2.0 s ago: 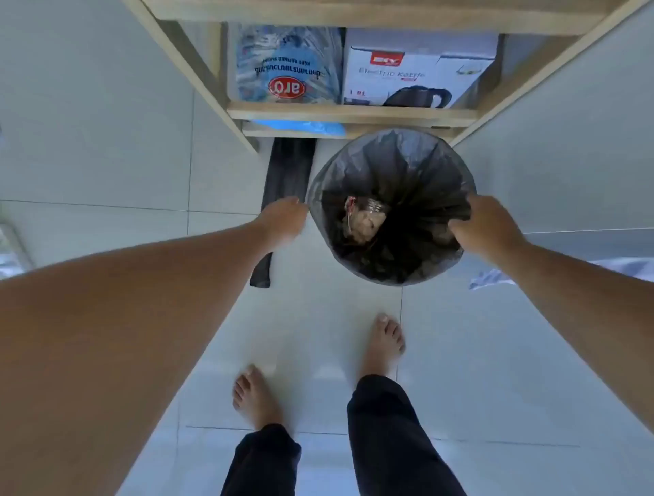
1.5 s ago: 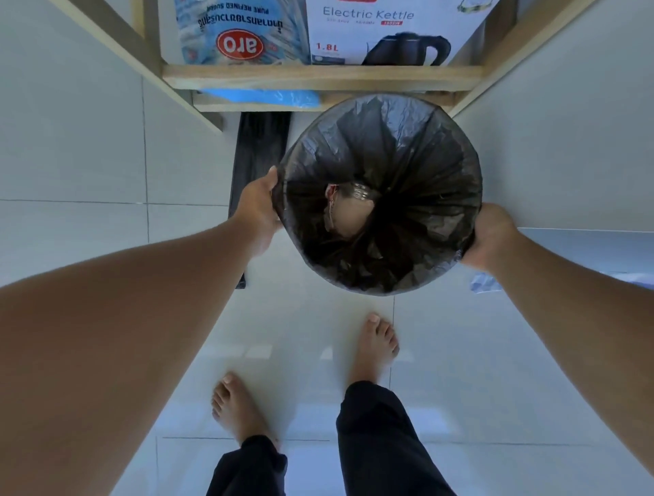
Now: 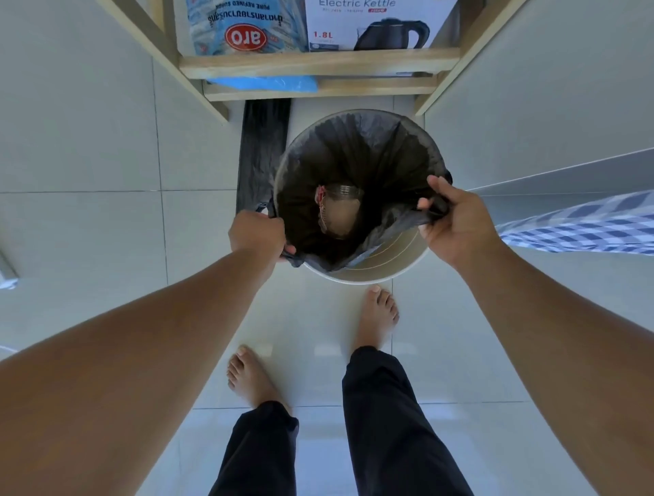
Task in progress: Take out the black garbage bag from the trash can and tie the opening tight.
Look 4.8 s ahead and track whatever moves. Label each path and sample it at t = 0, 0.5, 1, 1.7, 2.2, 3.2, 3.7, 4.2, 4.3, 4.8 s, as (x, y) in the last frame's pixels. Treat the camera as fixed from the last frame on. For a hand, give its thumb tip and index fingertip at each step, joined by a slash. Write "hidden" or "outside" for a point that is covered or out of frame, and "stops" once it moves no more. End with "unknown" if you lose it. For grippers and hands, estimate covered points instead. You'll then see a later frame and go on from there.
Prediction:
black garbage bag with trash: (358, 189) (370, 163) (343, 159) (344, 200) (355, 206) (355, 222) (343, 229) (346, 217) (346, 214) (347, 211)
left hand: (280, 223)/(280, 227) (275, 119)/(268, 145) (163, 32)/(153, 42) (277, 163)/(269, 160) (312, 178)/(314, 172) (341, 185)/(344, 195) (326, 178)/(329, 187) (312, 197)/(341, 193) (333, 184)/(345, 192) (315, 203)/(317, 212)
right hand: (429, 184)/(425, 184) (484, 138)/(468, 152) (551, 65)/(572, 68) (387, 171)/(398, 161) (382, 188)/(384, 175) (370, 185)/(367, 186) (339, 203)/(350, 203) (362, 198)/(353, 199) (367, 192)/(359, 192) (371, 200)/(369, 195)

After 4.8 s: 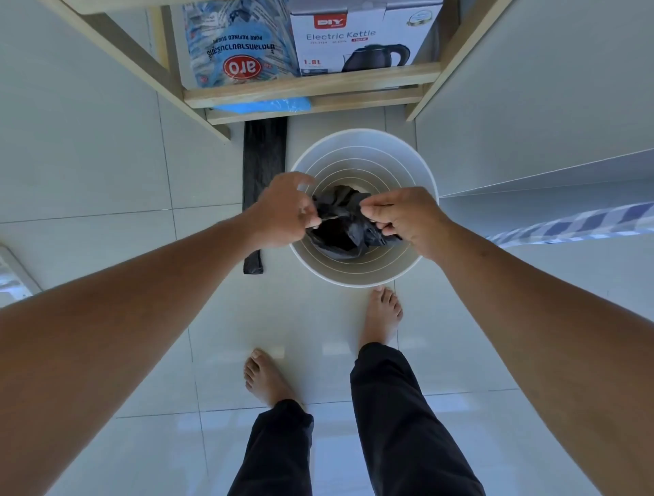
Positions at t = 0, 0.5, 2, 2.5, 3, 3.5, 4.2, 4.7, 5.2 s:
black garbage bag with trash: (343, 223) (344, 214) (349, 231) (348, 231) (347, 231) (364, 231) (356, 231) (522, 263) (526, 301)
left hand: (314, 218)/(316, 226) (303, 184)/(303, 183) (360, 190)/(356, 211) (348, 222)/(346, 186) (329, 229)/(333, 223) (363, 224)/(358, 227) (336, 230)/(328, 215) (647, 279)/(642, 274) (560, 293)/(556, 292)
right hand: (364, 212)/(362, 207) (402, 230)/(404, 243) (366, 220)/(371, 216) (361, 218)/(351, 222) (350, 229)/(341, 228) (365, 234)/(352, 231) (396, 238)/(399, 238) outside (622, 331)/(610, 318)

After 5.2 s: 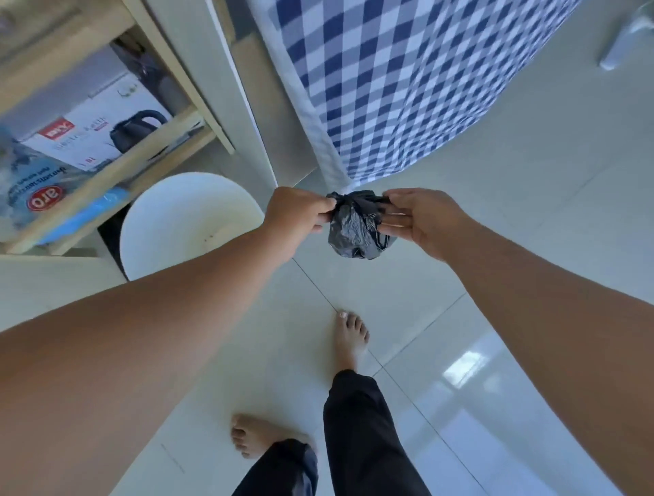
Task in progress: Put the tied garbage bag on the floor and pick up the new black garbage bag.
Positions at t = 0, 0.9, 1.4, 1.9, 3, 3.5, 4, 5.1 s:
black garbage bag with trash: (358, 225) (327, 243) stops
empty black garbage bag: (110, 233) (110, 233) (110, 233) (110, 233) (77, 374) (76, 374) (104, 303) (197, 250)
left hand: (333, 205)/(330, 206) (244, 219)/(247, 229) (20, 343)/(34, 355) (123, 327)/(127, 332) (10, 362)/(24, 394) (26, 361)/(45, 359) (16, 342)/(28, 334) (78, 414)/(81, 413)
right hand: (391, 201)/(382, 198) (325, 223)/(315, 200) (120, 308)/(115, 278) (172, 317)/(164, 304) (77, 347)/(71, 346) (47, 356)/(55, 361) (119, 285)/(108, 293) (274, 214)/(262, 206)

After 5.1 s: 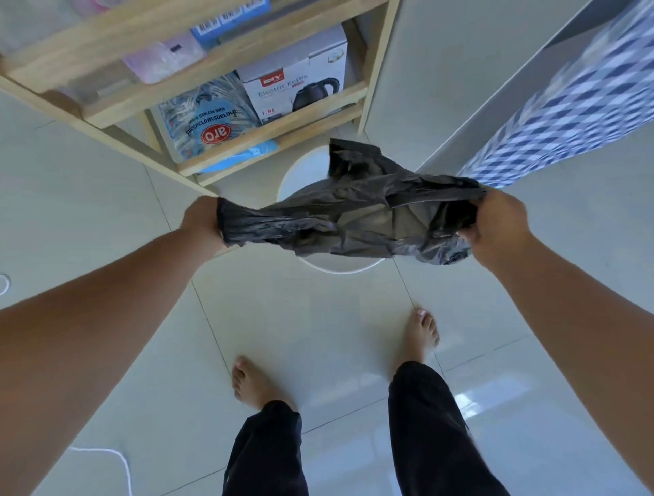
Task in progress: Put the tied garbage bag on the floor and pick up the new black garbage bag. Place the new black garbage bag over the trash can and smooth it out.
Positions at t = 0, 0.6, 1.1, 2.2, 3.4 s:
empty black garbage bag: (358, 213) (358, 219) (343, 228) (339, 186) (332, 196)
left hand: (225, 322)/(218, 322) (278, 244)/(280, 212) (291, 209)/(302, 203) (272, 210)/(275, 214) (282, 239)/(287, 238)
right hand: (464, 201)/(458, 191) (422, 192)/(423, 195) (378, 199)/(383, 182) (400, 171)/(398, 180) (380, 248)/(372, 243)

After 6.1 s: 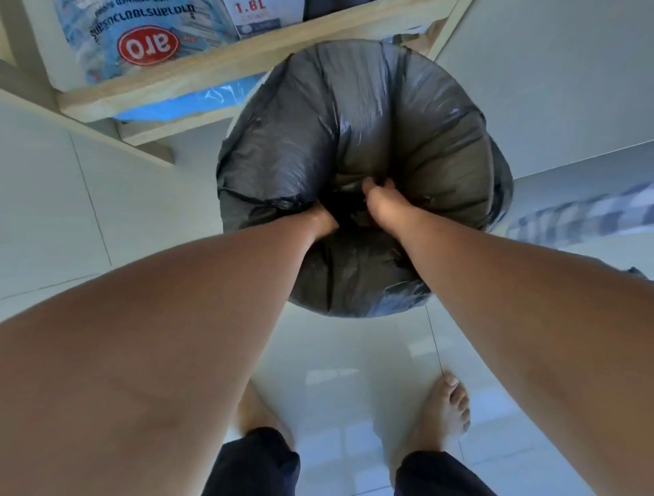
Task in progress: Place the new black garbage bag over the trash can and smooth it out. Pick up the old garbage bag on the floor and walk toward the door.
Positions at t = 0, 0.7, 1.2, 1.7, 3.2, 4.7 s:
empty black garbage bag: (358, 176) (356, 181) (350, 192) (358, 195) (379, 175) (379, 175)
left hand: (331, 223)/(314, 205) (313, 159)/(322, 203) (261, 108)/(262, 108) (220, 148)/(219, 192) (584, 242)/(586, 262) unknown
right hand: (366, 178)/(383, 179) (370, 152)/(367, 185) (460, 151)/(453, 112) (485, 190)/(471, 235) outside unknown

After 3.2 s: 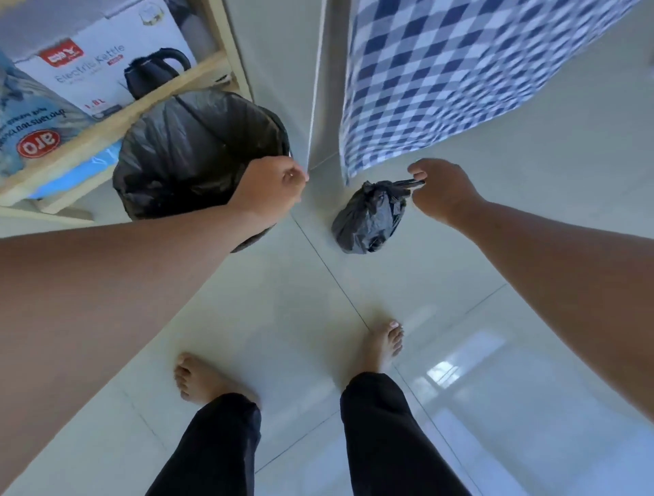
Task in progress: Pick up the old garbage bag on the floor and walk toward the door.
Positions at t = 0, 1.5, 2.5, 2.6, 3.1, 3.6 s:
black garbage bag with trash: (369, 217) outside hidden hidden outside outside
left hand: (292, 174)/(304, 184) outside unknown
right hand: (423, 192)/(407, 168) outside unknown

